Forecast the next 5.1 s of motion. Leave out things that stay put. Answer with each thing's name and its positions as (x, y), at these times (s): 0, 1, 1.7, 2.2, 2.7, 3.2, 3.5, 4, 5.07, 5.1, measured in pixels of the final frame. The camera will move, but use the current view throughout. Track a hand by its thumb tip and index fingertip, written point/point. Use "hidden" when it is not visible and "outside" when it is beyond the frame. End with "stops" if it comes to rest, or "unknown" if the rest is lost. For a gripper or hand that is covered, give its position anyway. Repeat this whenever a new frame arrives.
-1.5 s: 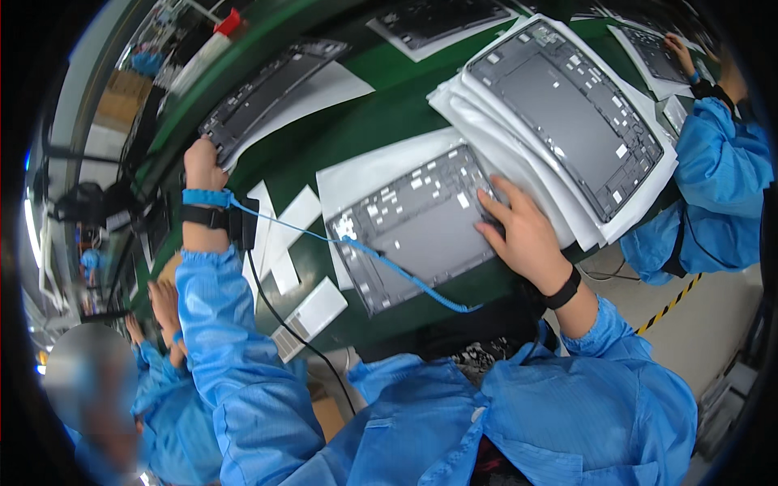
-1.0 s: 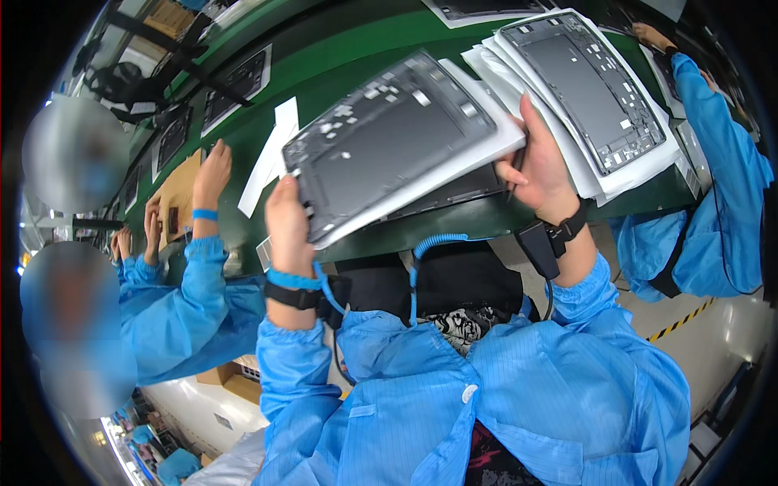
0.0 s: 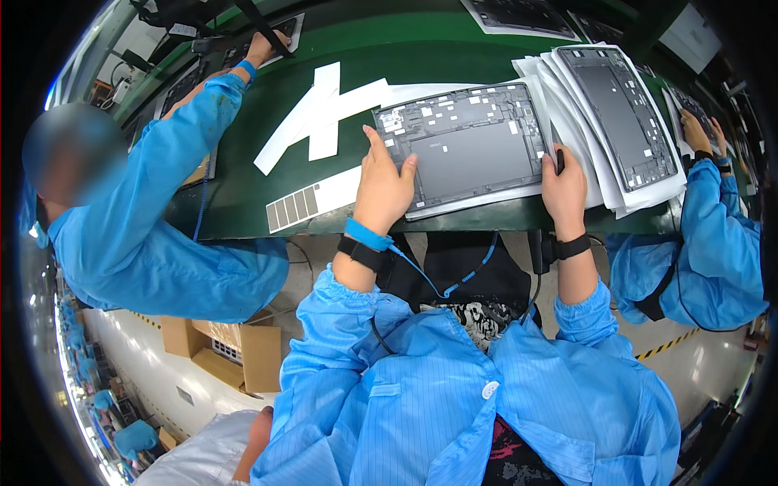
black tweezers: (558, 156) (510, 157) (349, 177) (396, 139) (350, 173) (438, 131) (430, 134) (429, 141) stops
left hand: (412, 159)/(361, 134) (399, 209)/(362, 176) (396, 224)/(363, 194) (388, 215)/(360, 188) (386, 216)/(363, 190) (393, 183)/(375, 166) (404, 178)/(387, 156) (402, 177)/(387, 157) (404, 167)/(394, 148) (404, 167)/(394, 149)
right hand: (548, 155)/(551, 148) (540, 115)/(506, 148) (340, 174)/(347, 172) (386, 127)/(382, 128) (340, 168)/(344, 171) (432, 119)/(428, 118) (423, 124)/(421, 126) (424, 131)/(420, 135) (425, 136)/(421, 143) (426, 136)/(421, 143)

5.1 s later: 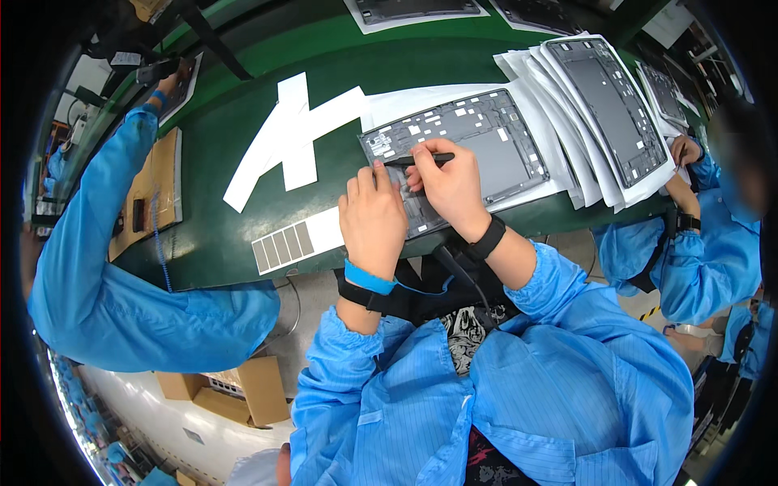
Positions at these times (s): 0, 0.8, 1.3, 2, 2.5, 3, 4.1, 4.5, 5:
black tweezers: (418, 159) (326, 211) (332, 199) (439, 189) (438, 192) (439, 193) (334, 211) (334, 210) (409, 147)
left hand: (393, 185)/(379, 166) (375, 248)/(352, 226) (374, 247)/(353, 224) (406, 231)/(382, 208) (405, 231)/(385, 209) (405, 230)/(385, 208) (377, 254)/(341, 229) (382, 253)/(346, 233) (374, 252)/(338, 228)
right hand: (415, 149)/(410, 157) (316, 212)/(321, 210) (318, 197)/(315, 193) (430, 184)/(423, 184) (430, 186)/(423, 186) (433, 188)/(421, 186) (323, 210)/(330, 212) (322, 212)/(330, 213) (403, 142)/(393, 131)

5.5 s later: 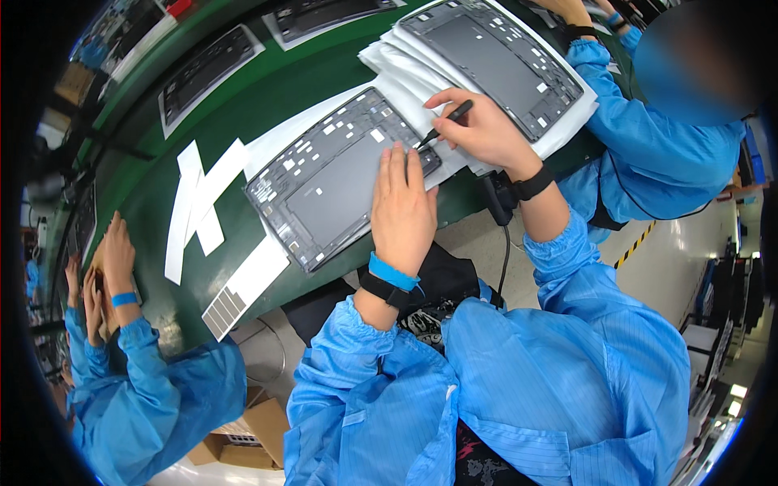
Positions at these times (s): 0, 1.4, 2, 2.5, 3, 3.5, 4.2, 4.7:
dark gray tablet housing with white liner sheet: (340, 177) (340, 177) (334, 172) (337, 174) (173, 194) (104, 196) (114, 177) hidden
dark gray tablet housing with white liner sheet: (209, 73) (209, 73) (209, 73) (209, 73) (209, 73) (209, 73) (209, 73) (141, 96)
black tweezers: (445, 124) (447, 117) (425, 146) (442, 146) (438, 150) (448, 164) (459, 170) (440, 164)
left hand: (430, 187)/(414, 156) (448, 190)/(416, 155) (267, 216)/(255, 220) (265, 197)/(275, 189) (116, 227)/(116, 224) (71, 220)/(72, 222) (103, 161)/(104, 163) (124, 128)/(125, 129)
right hand: (437, 124)/(428, 111) (440, 112)/(438, 109) (424, 158)/(415, 135) (437, 151)/(426, 133) (429, 152)/(425, 136) (445, 168)/(439, 147) (466, 183)/(451, 157) (440, 176)/(428, 153)

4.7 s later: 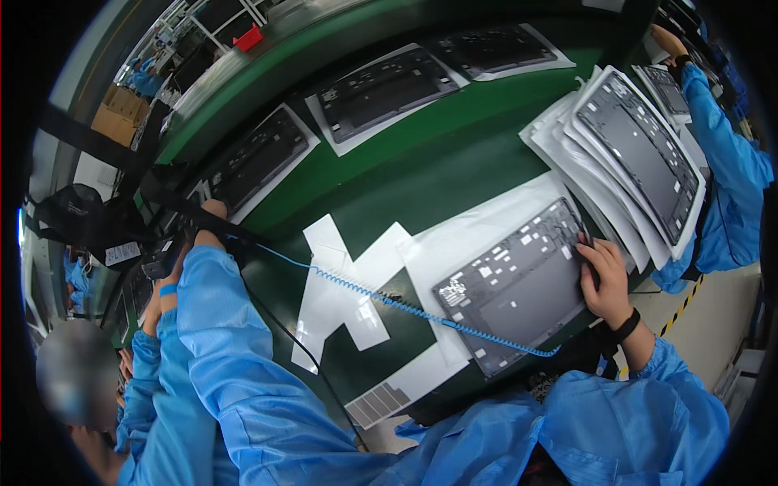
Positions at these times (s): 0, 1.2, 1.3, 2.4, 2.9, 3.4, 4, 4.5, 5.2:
dark gray tablet housing with white liner sheet: (255, 160) (380, 354) (397, 343) (597, 155) (526, 218) (503, 259) (505, 256) stops
black tweezers: (591, 258) (571, 253) (571, 253) hidden hidden (591, 236) (591, 238) (603, 244) (395, 335)
left hand: (207, 178)/(206, 178) (321, 454)/(324, 431) (332, 452)/(334, 428) (481, 290)/(495, 252) (428, 318)/(428, 287) (435, 317)/(422, 312) (425, 285)/(421, 302) (426, 372)/(399, 352) (439, 367)/(408, 353)
right hand: (589, 268)/(582, 247) (559, 301)/(564, 247) (557, 301)/(563, 246) (629, 250)/(569, 248) (634, 245)/(613, 220) (582, 250)/(582, 228) (583, 252)/(582, 233) (586, 272)/(598, 233) (384, 342)/(387, 340)

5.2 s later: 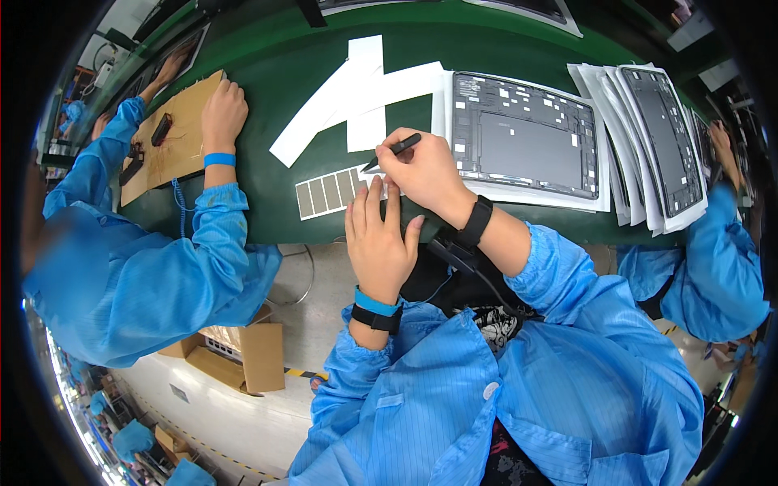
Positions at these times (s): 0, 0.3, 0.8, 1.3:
black tweezers: (393, 151) (394, 165) (523, 97) (493, 102)
left hand: (416, 215)/(393, 184) (418, 219)/(394, 191) (414, 192)/(394, 168) (446, 151)/(436, 128)
right hand: (380, 150)/(381, 156) (384, 162)/(386, 168) (517, 82)/(507, 78) (487, 94)/(479, 96)

